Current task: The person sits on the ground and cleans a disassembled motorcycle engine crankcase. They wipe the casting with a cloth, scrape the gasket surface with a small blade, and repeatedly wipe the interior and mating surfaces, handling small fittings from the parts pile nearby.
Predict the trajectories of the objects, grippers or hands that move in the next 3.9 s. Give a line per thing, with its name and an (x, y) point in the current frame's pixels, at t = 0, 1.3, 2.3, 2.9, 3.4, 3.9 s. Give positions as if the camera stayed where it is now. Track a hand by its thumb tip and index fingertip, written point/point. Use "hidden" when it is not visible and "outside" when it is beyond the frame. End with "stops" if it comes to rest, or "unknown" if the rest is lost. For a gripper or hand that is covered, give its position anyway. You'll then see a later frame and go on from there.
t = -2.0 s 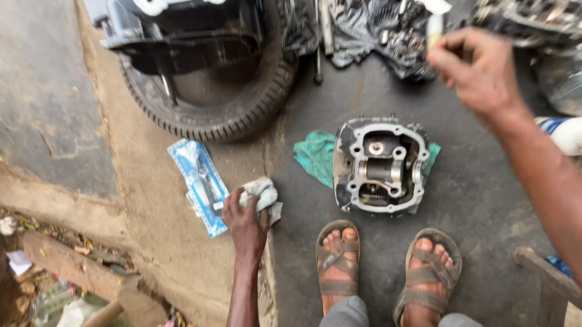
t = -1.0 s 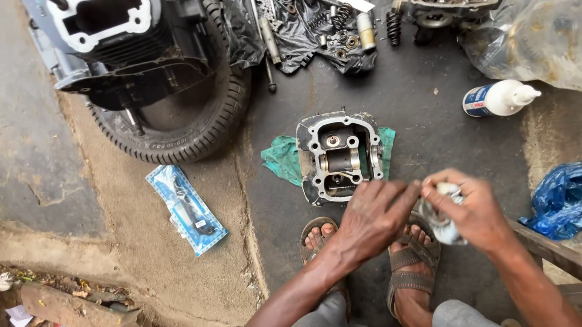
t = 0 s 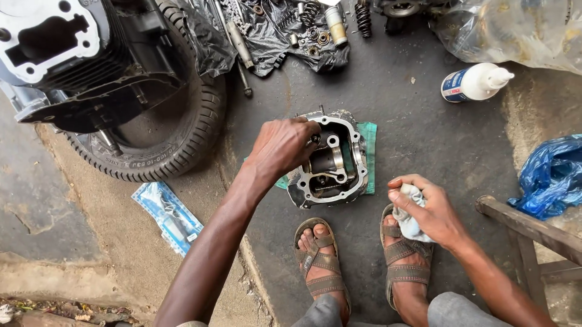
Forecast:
white cloth rag: (411, 214) (412, 188) (400, 229) (396, 228) (398, 225) (393, 223)
small dark round valve seal: hidden (401, 155) (375, 214) hidden hidden (321, 137)
left hand: (316, 142)/(312, 137) (317, 64)/(327, 71) (370, 224)/(370, 206) (316, 160)/(310, 154) (322, 140)/(315, 138) (320, 142)/(307, 144)
right hand: (393, 196)/(392, 187) (414, 167)/(409, 163) (385, 215)/(384, 215) (375, 214)/(375, 212) (380, 210)/(379, 204) (373, 210)/(374, 204)

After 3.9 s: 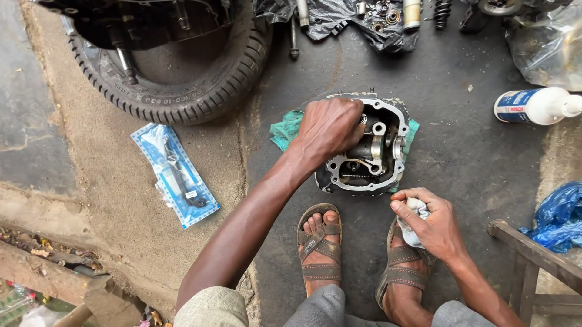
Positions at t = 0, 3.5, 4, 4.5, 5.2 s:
white cloth rag: (412, 222) hidden hidden hidden (520, 177)
left hand: (360, 124)/(345, 122) (358, 116)/(357, 114) (350, 114)/(355, 112) (353, 93)/(341, 104) (359, 102)/(350, 106)

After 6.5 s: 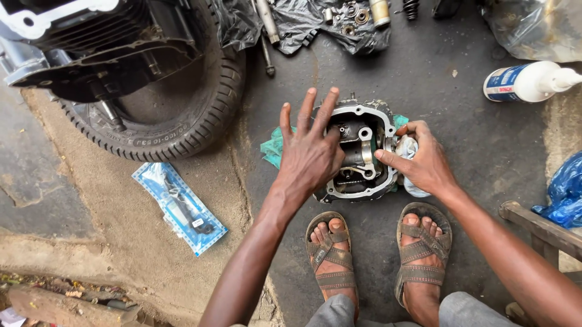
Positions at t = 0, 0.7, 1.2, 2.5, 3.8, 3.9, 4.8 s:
white cloth rag: (410, 163) (408, 162) (410, 165) (324, 105) (212, 143) (323, 138) (375, 139)
left hand: (336, 145)/(328, 144) (341, 117)/(326, 131) (339, 118)/(330, 126) (329, 121)/(311, 98) (293, 140)/(286, 141) (323, 146)/(321, 148) (385, 174)/(382, 168)
right hand: (378, 155)/(401, 130) (378, 156)/(399, 131) (380, 154)/(399, 131) (437, 186)/(408, 177) (440, 169)/(433, 155) (439, 169)/(432, 155) (424, 177)/(418, 163)

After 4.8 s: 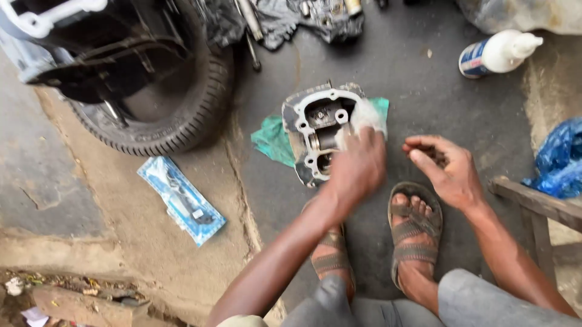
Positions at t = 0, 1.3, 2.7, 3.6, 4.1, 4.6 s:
white cloth rag: (363, 123) (302, 150) (483, 152) (374, 122) (384, 143) hidden
flat metal scraper blade: hidden hidden hidden hidden (382, 116) (321, 168)
left hand: (375, 156)/(372, 151) (308, 175)/(304, 159) outside (360, 154)/(361, 149) (372, 156)/(371, 155) (324, 192)/(326, 188)
right hand: (415, 156)/(409, 144) (401, 157)/(395, 146) (503, 136)/(480, 125) (372, 113)/(376, 108) (393, 137)/(383, 134) unknown

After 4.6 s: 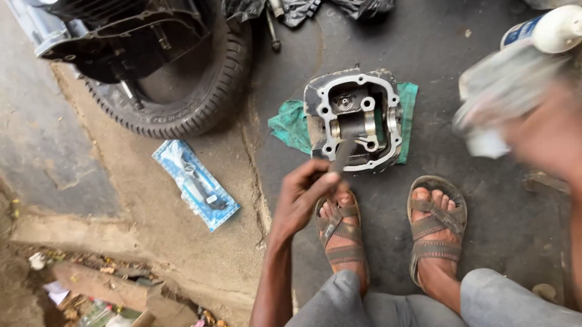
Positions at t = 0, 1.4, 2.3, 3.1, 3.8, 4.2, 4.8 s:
flat metal scraper blade: (342, 157) hidden hidden (403, 120) (415, 141) (395, 112) (388, 111)
left hand: (344, 183)/(345, 179) (371, 97)/(365, 101) (363, 111)/(372, 99) (377, 122)/(378, 111) (394, 153)/(385, 118) (368, 125)/(382, 114) (372, 116)/(370, 108)

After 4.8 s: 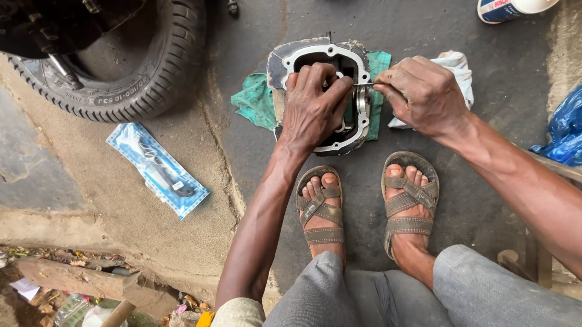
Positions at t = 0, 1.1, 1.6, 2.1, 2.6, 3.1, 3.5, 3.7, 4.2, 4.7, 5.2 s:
white cloth rag: (447, 77) (447, 77) (447, 77) (447, 77) (447, 77) (447, 77) (447, 77) (447, 77) (447, 77) (447, 77) (425, 119)
metal engine casting: (320, 95) (321, 100) (316, 90) (322, 100) (327, 100) (325, 98) (325, 103) (321, 96) (322, 97) (328, 101) (326, 107)
flat metal scraper blade: (369, 84) (369, 99) (365, 88) (369, 107) (376, 99) (374, 106) (375, 108) (371, 103) (369, 112) (377, 114) (232, 83)
left hand: (352, 91)/(350, 83) (352, 102)/(348, 99) (337, 91)/(343, 92) (344, 101)/(341, 102) (349, 109)/(351, 106) (348, 114)/(348, 113) (348, 110)/(349, 110) (348, 110)/(352, 106) (345, 101)/(346, 105) (353, 109)/(348, 99) (229, 95)/(223, 90)
right hand: (377, 87)/(382, 79) (379, 98)/(385, 100) (377, 91)/(379, 93) (377, 110)/(382, 108) (383, 105)/(388, 109) (383, 108)/(384, 108) (387, 104)/(384, 100) (383, 106)/(384, 103) (385, 112)/(383, 112) (385, 119)/(386, 118) (430, 121)/(427, 98)

